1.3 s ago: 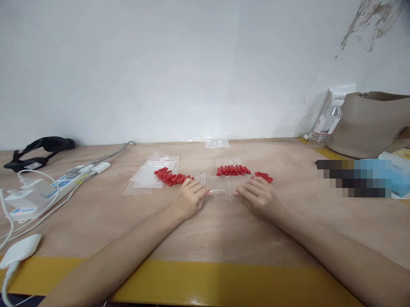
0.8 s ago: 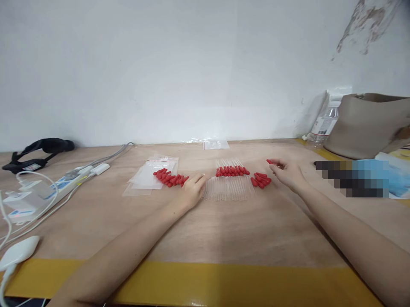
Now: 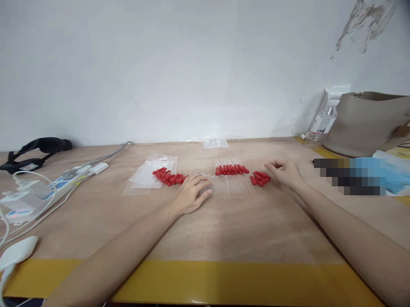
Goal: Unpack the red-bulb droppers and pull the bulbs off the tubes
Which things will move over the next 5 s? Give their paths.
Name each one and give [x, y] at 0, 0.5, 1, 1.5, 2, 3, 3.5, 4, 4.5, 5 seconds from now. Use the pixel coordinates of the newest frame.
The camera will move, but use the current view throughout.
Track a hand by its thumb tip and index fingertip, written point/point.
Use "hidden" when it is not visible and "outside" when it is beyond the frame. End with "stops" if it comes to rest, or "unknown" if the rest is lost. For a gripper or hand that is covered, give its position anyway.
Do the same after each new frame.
red rubber bulb: hidden [233, 170] [232, 162] [229, 191] [227, 194] [263, 174] hidden hidden hidden hidden
clear dropper tube: hidden [229, 162] [223, 158] [216, 190] [218, 194] [208, 188] hidden hidden hidden hidden
red rubber bulb: hidden hidden hidden hidden hidden hidden [244, 171] [242, 169] [232, 177] [225, 196]
clear dropper tube: hidden hidden hidden hidden hidden hidden [240, 162] [238, 161] [218, 174] [215, 196]
left hand: [210, 192]/[213, 184] [210, 191]/[213, 184] [206, 184]/[210, 172] [213, 192]/[218, 189] [214, 196]/[213, 196] [217, 196]/[216, 187] [213, 201]/[216, 187] [212, 197]/[215, 185] [207, 186]/[213, 174] [215, 196]/[215, 195]
right hand: [265, 164]/[266, 168] [230, 167]/[235, 171] [235, 163]/[236, 169] [226, 198]/[224, 187] [227, 195]/[228, 195] [259, 174]/[263, 173] [262, 164]/[263, 168] [238, 167]/[243, 172] [236, 178]/[234, 178] [223, 198]/[223, 197]

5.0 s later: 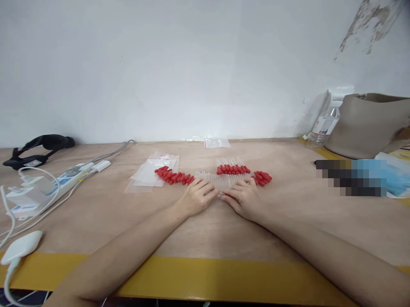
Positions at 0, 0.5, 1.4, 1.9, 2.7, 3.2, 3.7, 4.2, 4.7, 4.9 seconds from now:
red rubber bulb: [226, 195] [228, 196] [277, 158] [266, 170] hidden hidden hidden hidden hidden hidden
clear dropper tube: [217, 194] [218, 196] [210, 173] [211, 185] hidden hidden hidden hidden hidden hidden
red rubber bulb: hidden hidden [248, 170] [248, 170] [248, 170] [244, 177] [239, 185] [232, 196] stops
clear dropper tube: hidden hidden hidden hidden [243, 162] [238, 170] [230, 181] [221, 196] stops
left hand: [216, 194]/[217, 194] [217, 197]/[215, 198] [207, 178]/[213, 174] [218, 189]/[218, 185] [215, 191]/[215, 183] [219, 198]/[217, 183] [220, 201]/[216, 175] [220, 199]/[224, 195] [219, 200]/[218, 201] [219, 200]/[217, 199]
right hand: [225, 197]/[224, 196] [229, 196]/[227, 196] [275, 160]/[271, 158] [264, 168]/[266, 170] [267, 162]/[265, 164] unknown

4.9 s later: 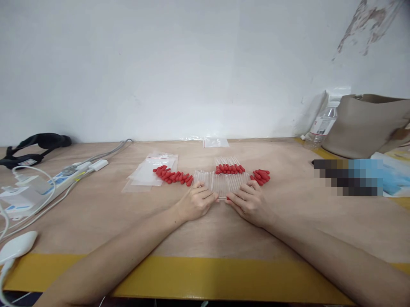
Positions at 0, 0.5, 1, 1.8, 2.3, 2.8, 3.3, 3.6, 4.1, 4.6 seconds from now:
red rubber bulb: [229, 199] [243, 188] [268, 155] [265, 169] hidden hidden hidden hidden hidden hidden
clear dropper tube: [221, 198] [213, 187] [206, 175] [209, 185] hidden hidden hidden hidden hidden hidden
red rubber bulb: hidden hidden [243, 170] [243, 170] [243, 170] [237, 179] [229, 192] [226, 195] [229, 196] [256, 164]
clear dropper tube: hidden hidden hidden [239, 161] [239, 161] [230, 172] [218, 189] [217, 194] [220, 195] [208, 172]
left hand: [217, 199]/[215, 199] [207, 189]/[208, 188] [205, 180]/[212, 175] [215, 193]/[217, 182] [215, 194]/[215, 178] [213, 190]/[212, 173] [215, 193]/[223, 189] [215, 195]/[217, 194] [214, 196]/[215, 195] [201, 178]/[207, 174]
right hand: [230, 199]/[229, 199] [243, 190]/[240, 187] [268, 159]/[268, 156] [263, 162]/[263, 167] [244, 164]/[247, 165] unknown

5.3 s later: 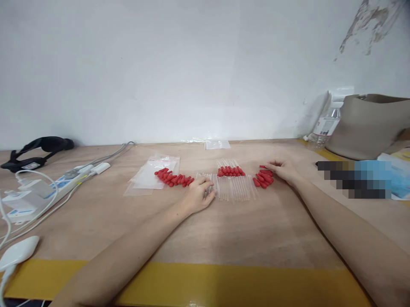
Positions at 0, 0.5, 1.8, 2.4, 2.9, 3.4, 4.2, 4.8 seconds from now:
red rubber bulb: [243, 173] [243, 173] [243, 182] [230, 200] [231, 202] [257, 159] [264, 165] hidden
clear dropper tube: hidden [239, 164] [228, 176] [220, 199] [221, 201] [216, 176] [225, 187] hidden
left hand: [215, 190]/[216, 187] [211, 186]/[213, 183] [214, 190]/[218, 176] [219, 201]/[221, 198] [217, 201]/[217, 201] [208, 183]/[215, 179] [241, 208]/[234, 194] [235, 193]/[232, 183]

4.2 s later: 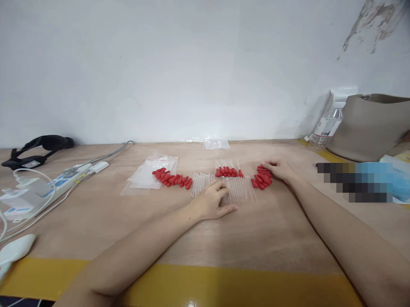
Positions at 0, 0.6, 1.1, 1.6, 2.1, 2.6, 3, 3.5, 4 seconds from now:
red rubber bulb: [241, 173] [241, 173] [241, 172] [240, 162] [232, 200] [231, 204] [234, 205] [258, 176] [267, 153]
clear dropper tube: hidden [238, 164] [238, 164] [237, 148] [220, 197] [222, 203] [222, 204] [212, 185] [217, 179]
left hand: [238, 210]/[231, 196] [232, 195]/[229, 184] [225, 189]/[222, 174] [220, 184]/[217, 172] [220, 196]/[227, 194] [221, 199]/[221, 200] [218, 200]/[218, 201] [208, 187]/[209, 187] [218, 184]/[222, 184]
right hand: [260, 164]/[260, 166] [265, 158]/[263, 162] [237, 169]/[242, 169] [238, 152]/[237, 156] [231, 200]/[229, 199] [233, 202]/[236, 203] [237, 201]/[238, 200] [257, 179]/[255, 177] [267, 156]/[269, 153]

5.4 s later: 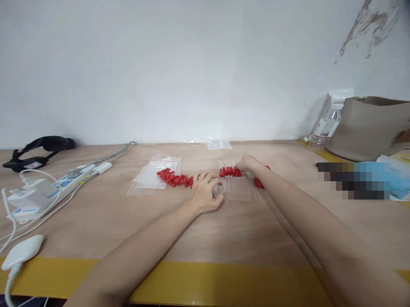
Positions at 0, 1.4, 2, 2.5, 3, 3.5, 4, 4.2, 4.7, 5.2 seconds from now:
red rubber bulb: [238, 170] [236, 204] [259, 174] [270, 158] [263, 168] hidden hidden hidden hidden hidden
clear dropper tube: [234, 163] [227, 203] [215, 185] [217, 179] [218, 186] hidden hidden hidden hidden hidden
red-bulb dropper: hidden hidden hidden hidden hidden [238, 169] [239, 167] [238, 157] [237, 197] [235, 202]
left hand: [221, 192]/[221, 186] [221, 204]/[219, 204] [210, 188]/[212, 189] [217, 184]/[221, 183] [231, 199]/[226, 184] [228, 204]/[225, 185] [227, 197]/[222, 180] [219, 187]/[218, 174] [227, 196]/[235, 193] [229, 202]/[228, 202]
right hand: [237, 170]/[239, 171] [237, 204]/[236, 203] [258, 178]/[255, 175] [268, 159]/[267, 158] [263, 169]/[268, 170] [244, 169]/[248, 172] [236, 166]/[240, 165] [240, 161]/[244, 165] [244, 199]/[238, 198] [240, 203]/[240, 204]

